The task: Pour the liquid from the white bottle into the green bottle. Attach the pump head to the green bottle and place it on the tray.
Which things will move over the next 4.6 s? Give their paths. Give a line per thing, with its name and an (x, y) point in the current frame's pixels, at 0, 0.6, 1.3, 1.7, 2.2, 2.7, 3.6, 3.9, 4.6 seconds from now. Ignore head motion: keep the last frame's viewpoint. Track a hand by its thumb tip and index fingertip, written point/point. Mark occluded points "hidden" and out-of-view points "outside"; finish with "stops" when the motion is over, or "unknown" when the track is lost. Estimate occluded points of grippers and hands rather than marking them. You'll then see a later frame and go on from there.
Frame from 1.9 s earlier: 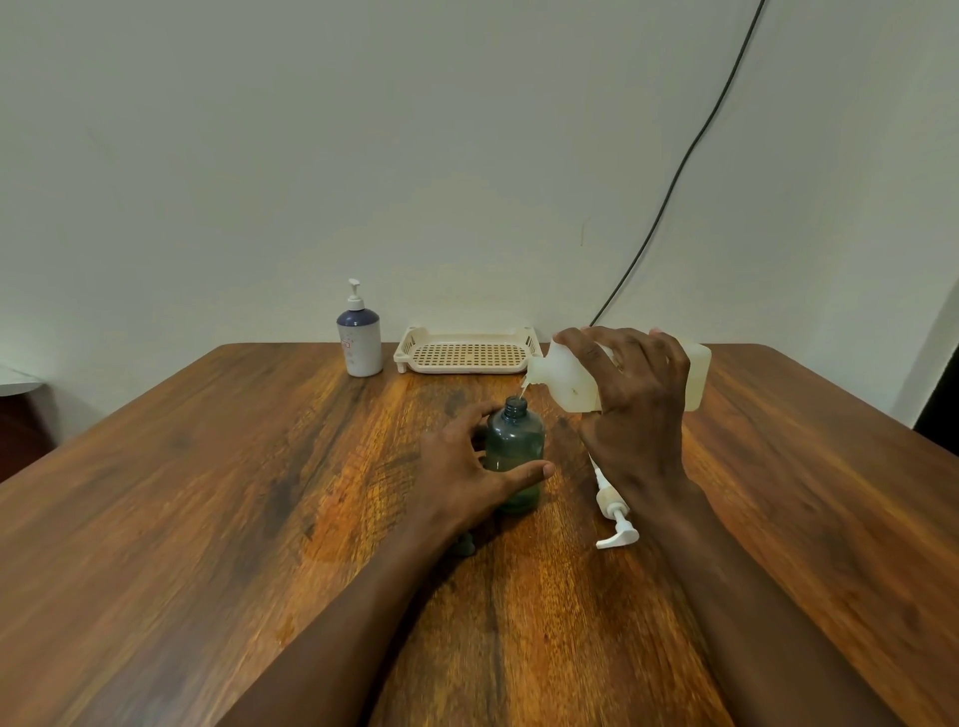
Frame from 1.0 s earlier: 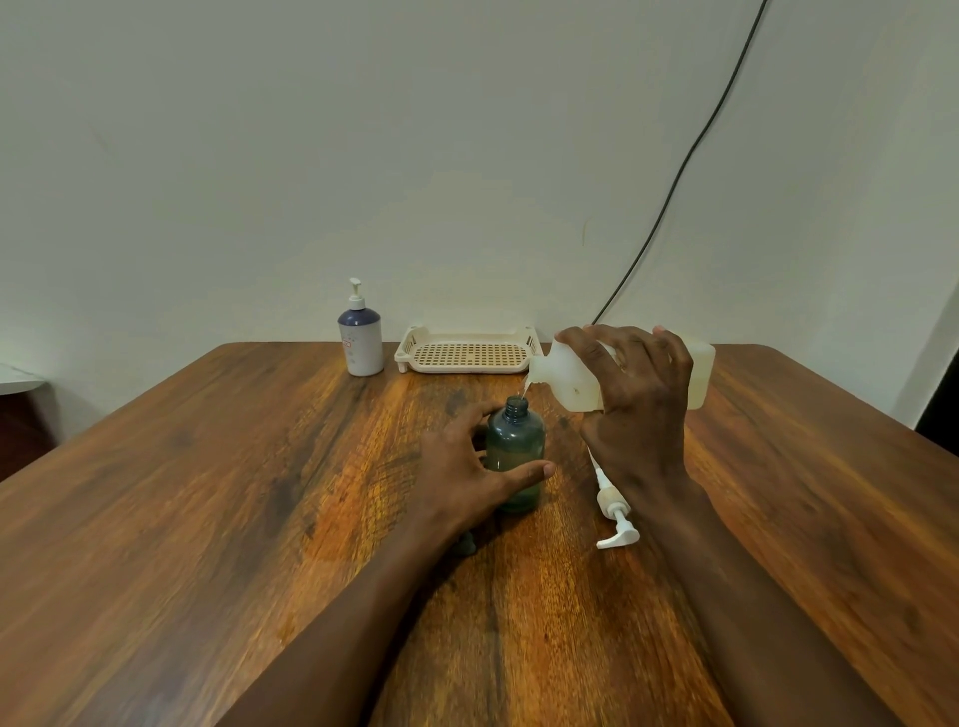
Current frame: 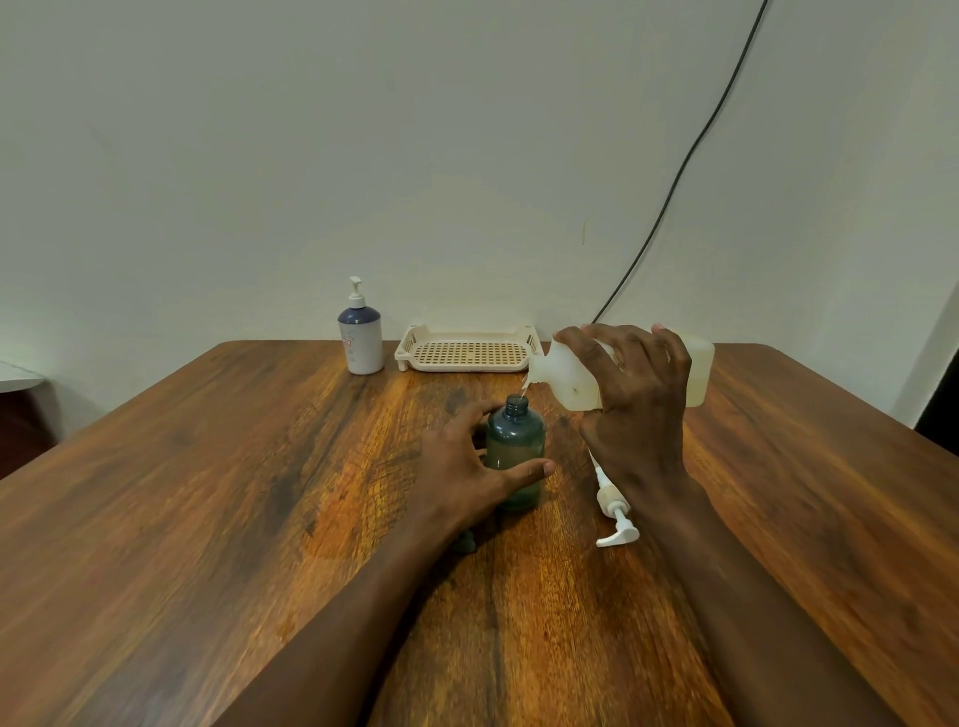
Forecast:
translucent white refill bottle: (625, 372) (625, 370) (624, 372) (623, 373) (594, 371) (542, 424) (523, 435) stops
green bottle: (515, 454) (516, 454) (517, 454) (515, 454) (516, 453) (449, 432) (390, 453) (393, 458) (382, 448)
green pump head: (465, 541) (465, 541) (465, 541) (465, 541) (465, 541) (465, 541) (465, 541) (455, 532) (422, 376)
left hand: (550, 467)/(506, 394) (550, 468)/(507, 395) (550, 468)/(505, 394) (551, 466)/(504, 393) (551, 463)/(504, 393) (482, 433)/(439, 370) (421, 457)/(375, 391) (426, 461)/(382, 393) (418, 450)/(366, 389)
right hand: (579, 398)/(579, 326) (580, 397)/(578, 325) (577, 398)/(576, 327) (572, 400)/(575, 328) (546, 381)/(612, 311) (512, 424)/(552, 354) (467, 482)/(439, 476) (475, 537)/(420, 526) (448, 372)/(446, 332)

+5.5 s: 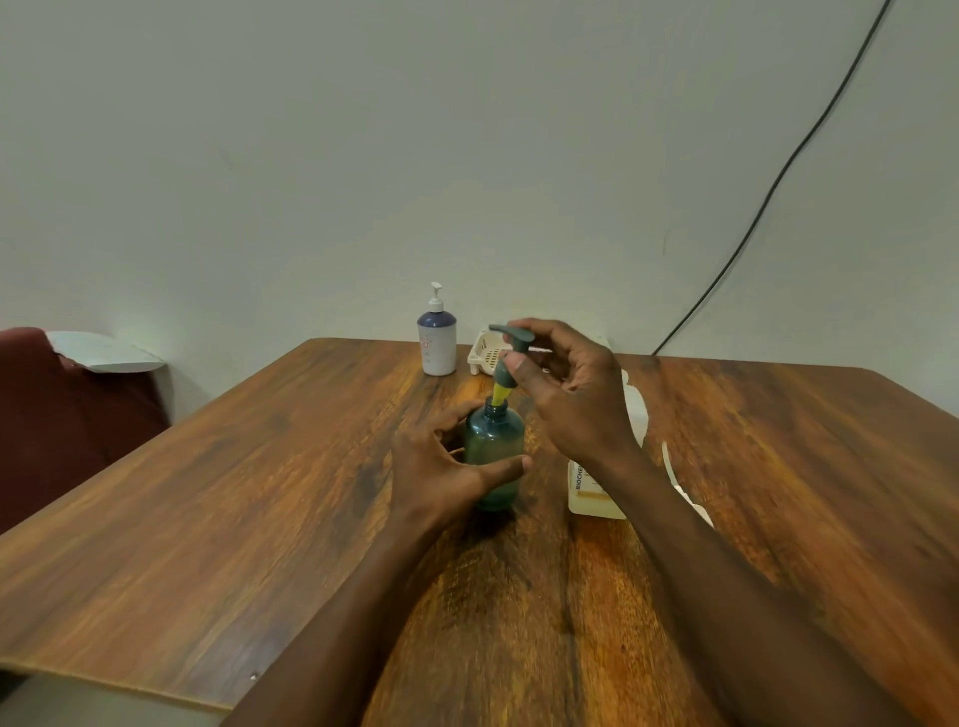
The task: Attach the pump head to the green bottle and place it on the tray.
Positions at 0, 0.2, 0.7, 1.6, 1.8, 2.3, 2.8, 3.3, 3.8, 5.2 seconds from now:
green bottle: (494, 456) (491, 456) (498, 466) (490, 460) (492, 461) (492, 457) (490, 456) (493, 460) (489, 457) (501, 325)
green pump head: (509, 364) (499, 386) (504, 392) (498, 382) (502, 387) (499, 386) (494, 383) (502, 387) (497, 387) (505, 287)
left hand: (525, 460)/(484, 393) (527, 457)/(482, 388) (533, 468)/(494, 403) (522, 454)/(478, 383) (526, 461)/(490, 401) (526, 455)/(487, 393) (523, 451)/(482, 388) (514, 458)/(486, 398) (510, 458)/(488, 395) (520, 330)/(497, 309)
right hand: (512, 359)/(511, 328) (503, 382)/(497, 348) (481, 416)/(505, 372) (479, 393)/(503, 337) (470, 401)/(514, 351) (480, 409)/(520, 346) (490, 411)/(504, 357) (488, 412)/(520, 333) (483, 413)/(511, 347) (498, 306)/(506, 291)

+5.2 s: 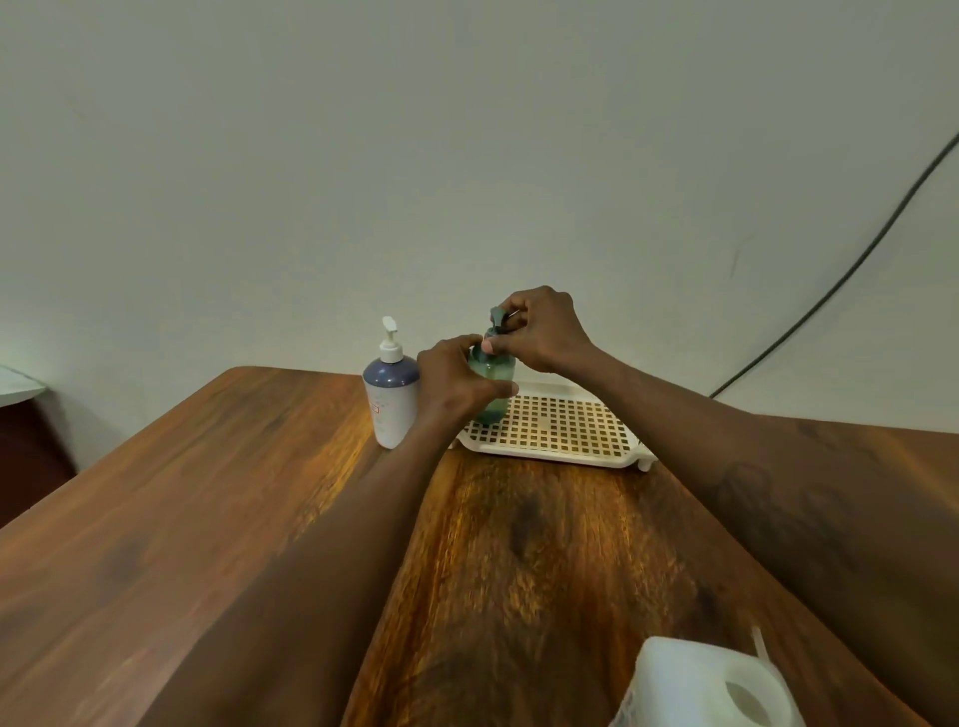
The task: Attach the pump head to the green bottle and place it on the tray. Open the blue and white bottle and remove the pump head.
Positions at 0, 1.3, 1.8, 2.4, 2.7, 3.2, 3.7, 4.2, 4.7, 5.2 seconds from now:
blue and white bottle: (393, 400) (404, 405) (400, 411) (435, 397) (466, 518) outside outside outside outside outside
white pump head: (390, 342) (390, 342) (394, 352) (490, 297) (539, 371) outside outside outside outside outside
left hand: (518, 386)/(485, 348) (424, 403)/(375, 365) (427, 422)/(372, 382) (492, 429)/(402, 323) (549, 579)/(408, 401) outside/(439, 722) outside outside outside outside
right hand: (487, 352)/(498, 326) (489, 387)/(498, 357) (480, 402)/(490, 367) (481, 327)/(506, 293) (474, 444)/(540, 391) outside outside/(474, 663) outside/(482, 724) outside outside

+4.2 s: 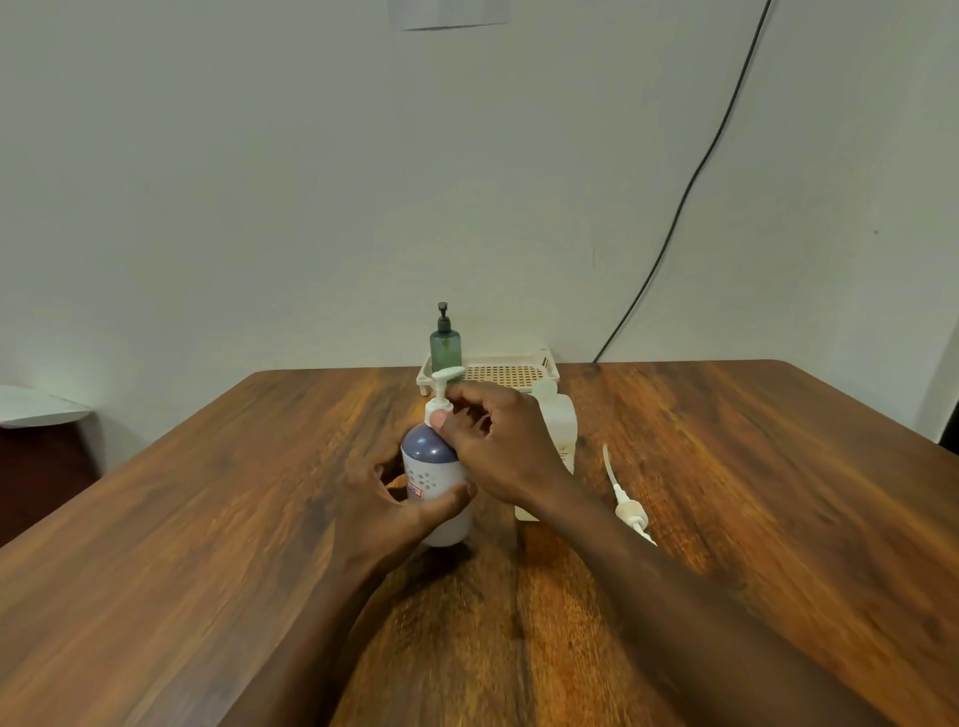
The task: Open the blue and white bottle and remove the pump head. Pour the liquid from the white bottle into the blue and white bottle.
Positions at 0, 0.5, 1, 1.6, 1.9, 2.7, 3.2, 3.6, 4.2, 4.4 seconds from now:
translucent white refill bottle: (548, 451) (548, 451) (548, 451) (548, 451) (548, 451) (548, 451) (548, 451) (546, 452) (608, 405) (611, 405)
blue and white bottle: (437, 483) (434, 487) (431, 487) (421, 488) (389, 472) (414, 469) (465, 423) (484, 434) (519, 462) (520, 466)
white pump head: (441, 399) (445, 401) (444, 405) (477, 341) (466, 411) (471, 555) stops
left hand: (467, 492)/(431, 431) (458, 496)/(426, 441) (456, 498)/(422, 438) (450, 500)/(415, 429) (423, 478)/(367, 425) (440, 481)/(392, 417) (495, 437)/(449, 371) (510, 443)/(467, 378) (550, 469)/(506, 399) (551, 474)/(507, 403)
right hand: (439, 410)/(439, 387) (434, 415)/(444, 393) (422, 417)/(448, 399) (478, 354)/(487, 319) (470, 414)/(464, 379) (479, 518)/(450, 504) (526, 430)/(560, 368) (529, 451)/(555, 386) (572, 435)/(598, 362) (577, 435)/(595, 363)

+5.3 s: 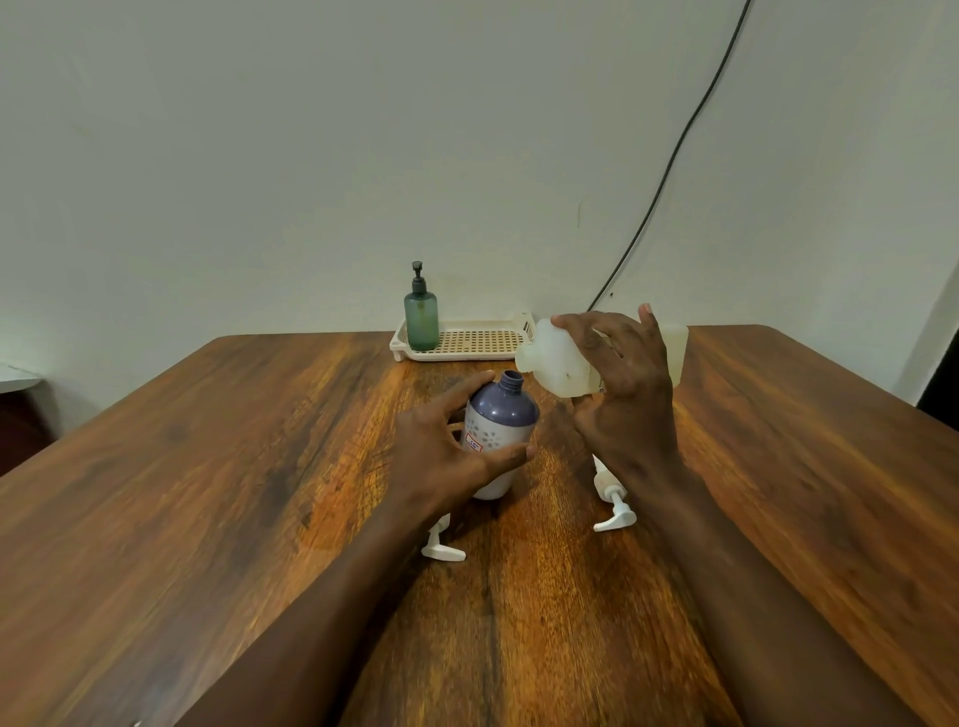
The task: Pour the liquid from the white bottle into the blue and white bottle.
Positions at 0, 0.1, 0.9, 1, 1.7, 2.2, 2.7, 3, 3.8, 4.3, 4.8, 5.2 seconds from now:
translucent white refill bottle: (602, 357) (602, 357) (607, 352) (608, 352) (612, 346) (612, 345) (613, 342) stops
right hand: (568, 387)/(572, 314) (568, 386)/(571, 315) (581, 386)/(567, 315) (582, 384)/(568, 314) (588, 382)/(572, 307) (588, 381)/(572, 307) (586, 381)/(572, 306) stops

